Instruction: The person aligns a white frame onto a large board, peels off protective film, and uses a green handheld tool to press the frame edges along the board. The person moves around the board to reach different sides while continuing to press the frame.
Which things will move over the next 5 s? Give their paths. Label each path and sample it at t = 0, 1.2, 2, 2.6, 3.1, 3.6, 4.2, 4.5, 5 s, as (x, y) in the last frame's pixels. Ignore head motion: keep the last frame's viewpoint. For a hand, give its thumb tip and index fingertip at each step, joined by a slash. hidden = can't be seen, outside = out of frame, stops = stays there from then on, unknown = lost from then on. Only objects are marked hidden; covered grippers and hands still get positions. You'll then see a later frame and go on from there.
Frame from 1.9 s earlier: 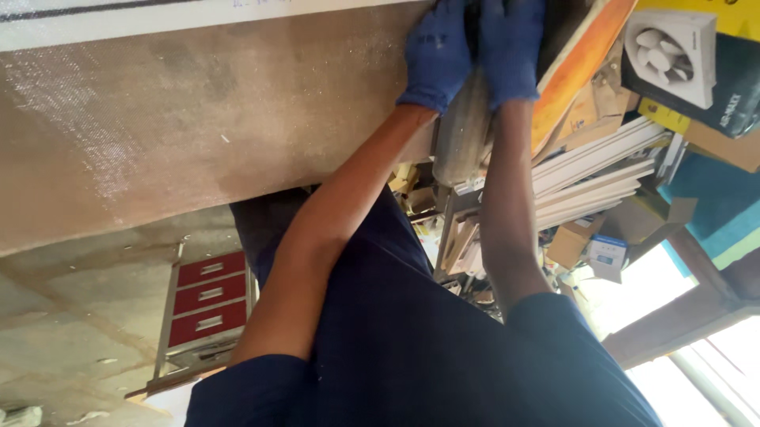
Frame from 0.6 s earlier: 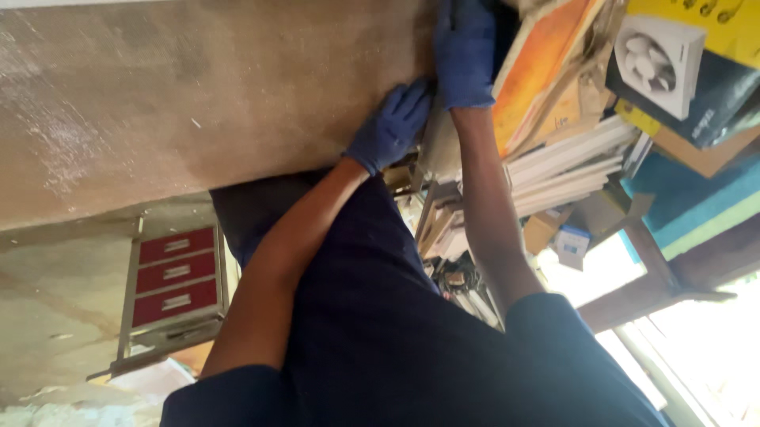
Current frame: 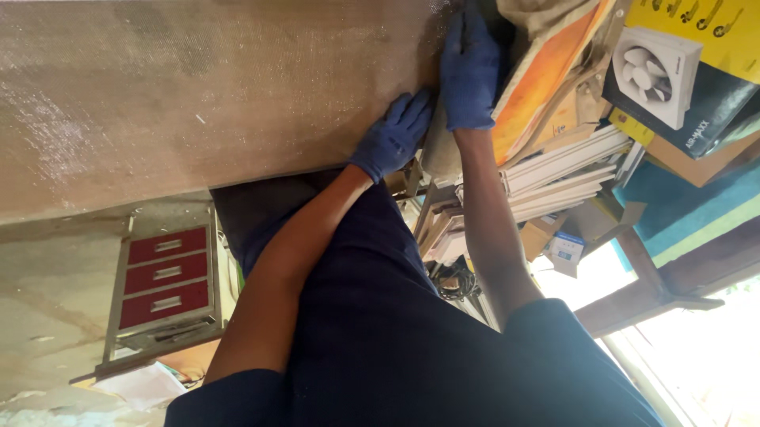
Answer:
left hand: (421, 137)/(429, 108) (430, 85)/(443, 48) (431, 91)/(444, 50) (433, 85)/(442, 49) (428, 90)/(440, 50) (434, 95)/(442, 53) (438, 74)/(441, 54) (422, 59)/(429, 17) (428, 74)/(437, 28)
right hand: (458, 21)/(463, 6) (478, 25)/(474, 2) (478, 10)/(483, 5) outside (453, 2)/(458, 1) (447, 7)/(449, 4) outside outside outside

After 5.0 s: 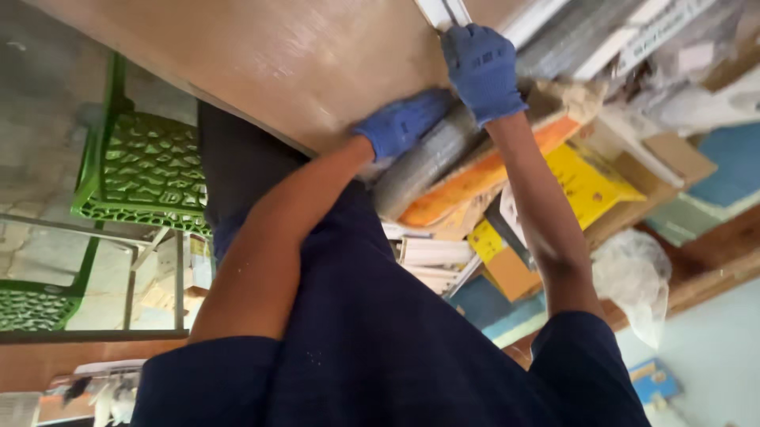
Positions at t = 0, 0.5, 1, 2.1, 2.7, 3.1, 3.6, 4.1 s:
left hand: (423, 128)/(447, 102) (430, 124)/(450, 103) outside (348, 12)/outside outside outside outside outside
right hand: (448, 40)/(455, 46) outside outside outside outside outside outside outside

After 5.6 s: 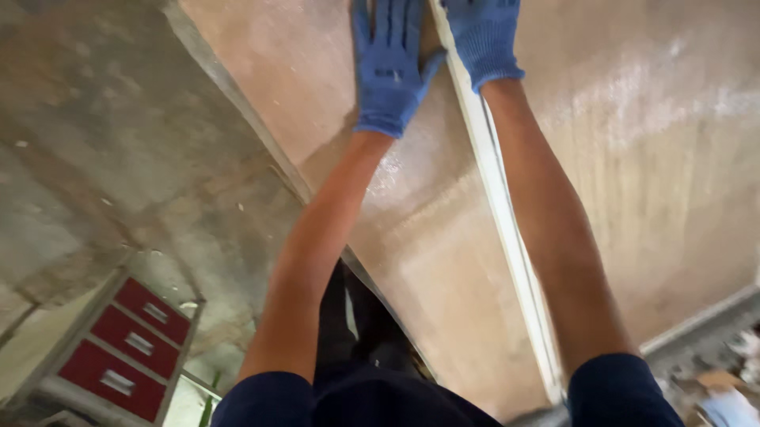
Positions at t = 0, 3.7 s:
right hand: outside (492, 205)/(493, 201)

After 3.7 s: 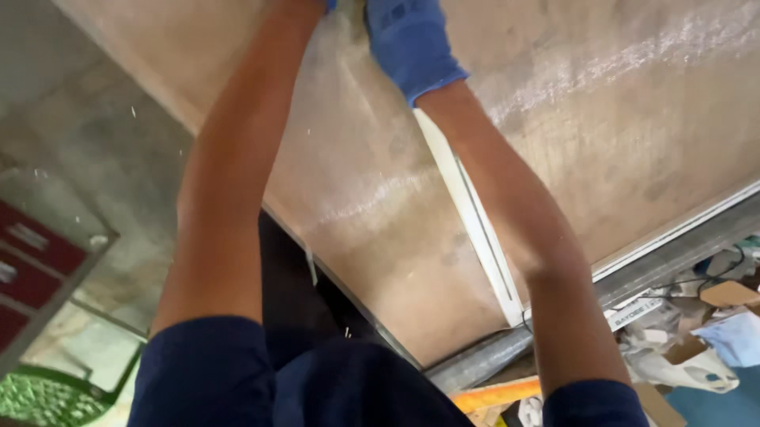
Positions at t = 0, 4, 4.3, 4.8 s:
small green utility knife: hidden (521, 359) (505, 343) (499, 335)
right hand: (375, 15)/(375, 7) (519, 366)/(530, 357) (500, 346)/(510, 343) (499, 338)/(508, 334)

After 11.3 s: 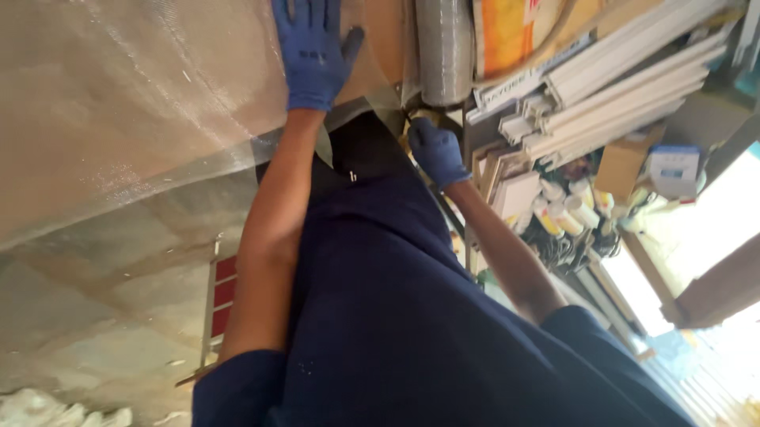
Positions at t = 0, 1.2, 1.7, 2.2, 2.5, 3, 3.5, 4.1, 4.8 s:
translucent mesh strip: (142, 95) (142, 95) (142, 95) (142, 95) (142, 95) (63, 129) (127, 191) (132, 285) outside
small green utility knife: (412, 121) (426, 210) (431, 187) (439, 157) (415, 64) outside (166, 6) (271, 7) hidden
left hand: (361, 26)/outside (347, 27)/(338, 18) unknown
right hand: (411, 124)/(414, 121) (420, 217)/(421, 213) (423, 104)/(428, 101) (441, 171)/(443, 166) (427, 57)/(428, 44) outside (178, 14)/(172, 4) (272, 10)/outside unknown

